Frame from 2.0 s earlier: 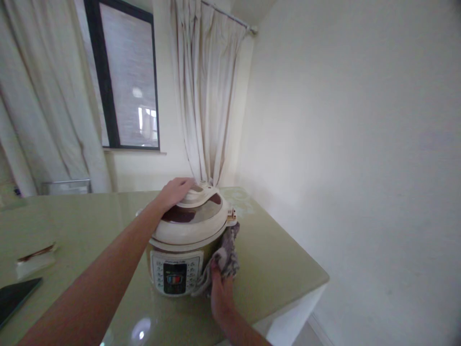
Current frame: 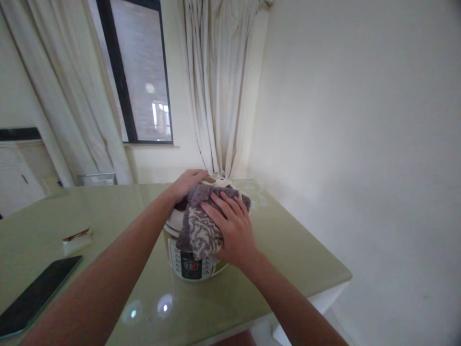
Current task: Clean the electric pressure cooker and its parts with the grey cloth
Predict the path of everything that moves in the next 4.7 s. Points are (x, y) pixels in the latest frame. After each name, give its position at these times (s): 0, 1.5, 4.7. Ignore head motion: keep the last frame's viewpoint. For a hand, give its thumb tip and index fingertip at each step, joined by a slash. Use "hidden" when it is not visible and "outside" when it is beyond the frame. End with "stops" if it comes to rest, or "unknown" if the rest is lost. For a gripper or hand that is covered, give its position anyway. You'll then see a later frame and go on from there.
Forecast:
grey patterned cloth: (207, 219) (214, 274) (215, 240)
right hand: (200, 237)/(204, 201) (207, 275)/(217, 268) (213, 238)/(220, 230)

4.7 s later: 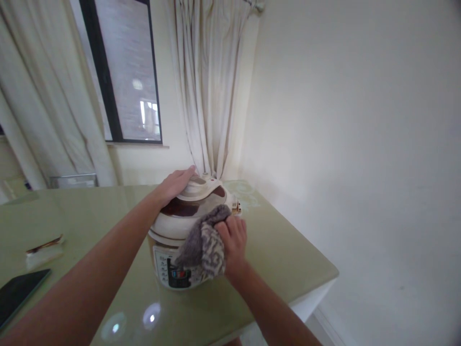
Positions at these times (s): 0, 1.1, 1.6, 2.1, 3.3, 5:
grey patterned cloth: (205, 244) (223, 198) (218, 197) (225, 193) (219, 252) (231, 247)
right hand: (202, 241)/(210, 233) (212, 189)/(221, 186) (205, 190)/(214, 186) (212, 191)/(221, 185) (210, 256)/(216, 240) (225, 235)/(222, 224)

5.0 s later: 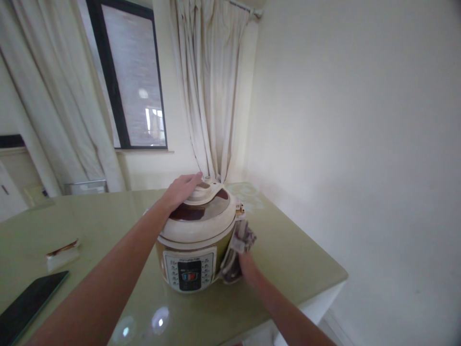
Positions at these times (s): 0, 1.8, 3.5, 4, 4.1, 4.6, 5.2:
grey patterned cloth: (238, 250) hidden hidden hidden (142, 216) (162, 282) (181, 203)
right hand: (231, 238)/(228, 227) (216, 163)/(210, 165) (196, 168)/(197, 176) (186, 179)/(188, 187) (187, 179)/(189, 188) (183, 194)/(180, 184) (193, 192)/(187, 182)

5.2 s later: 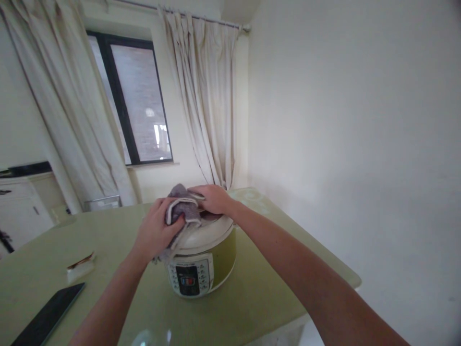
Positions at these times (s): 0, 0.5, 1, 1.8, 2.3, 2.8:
grey patterned cloth: (180, 213) (159, 259) (196, 264) (163, 204) (154, 255) (195, 258)
white and green electric pressure cooker: (201, 244) (198, 243) (197, 235) (199, 239) (199, 242) (200, 233)
left hand: (184, 214)/(182, 204) (162, 259)/(165, 246) (214, 290)/(219, 272) (172, 191)/(173, 197) (173, 244)/(176, 229) (202, 275)/(202, 258)
right hand: (192, 202)/(187, 193) (193, 190)/(187, 190) (197, 183)/(189, 188) (193, 187)/(190, 189) stops

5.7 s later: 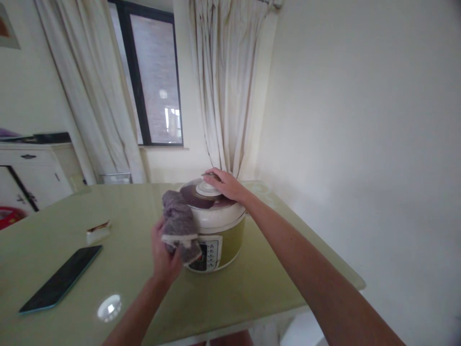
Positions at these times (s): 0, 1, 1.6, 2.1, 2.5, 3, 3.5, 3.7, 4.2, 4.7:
grey patterned cloth: hidden (173, 237) (207, 265) (219, 245) (231, 224) (236, 190) (225, 224) (220, 242) (240, 193) (250, 232)
right hand: (203, 178)/(203, 175) (206, 175)/(202, 176) (206, 175)/(203, 176) (241, 182)/(233, 174) (212, 244)/(235, 208) (220, 188)/(231, 173) unknown

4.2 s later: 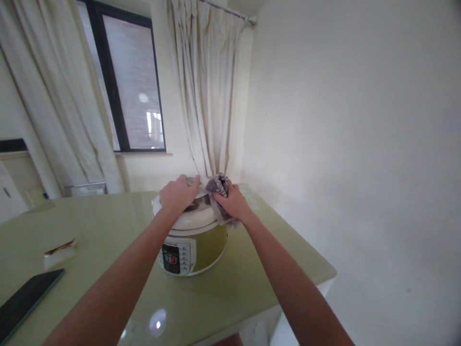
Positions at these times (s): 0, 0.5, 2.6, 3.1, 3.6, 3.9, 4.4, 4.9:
grey patterned cloth: (221, 197) (233, 235) (234, 191) (198, 208) (185, 265) (190, 267) (227, 205) (208, 221)
left hand: (198, 175)/(186, 182) (205, 182)/(194, 182) (202, 177)/(207, 184) stops
right hand: (213, 193)/(220, 184) (226, 228)/(221, 223) (229, 184)/(225, 189) (202, 228)/(193, 207) (195, 297)/(173, 281) (194, 285)/(184, 284) (232, 205)/(229, 200) (199, 266)/(190, 225)

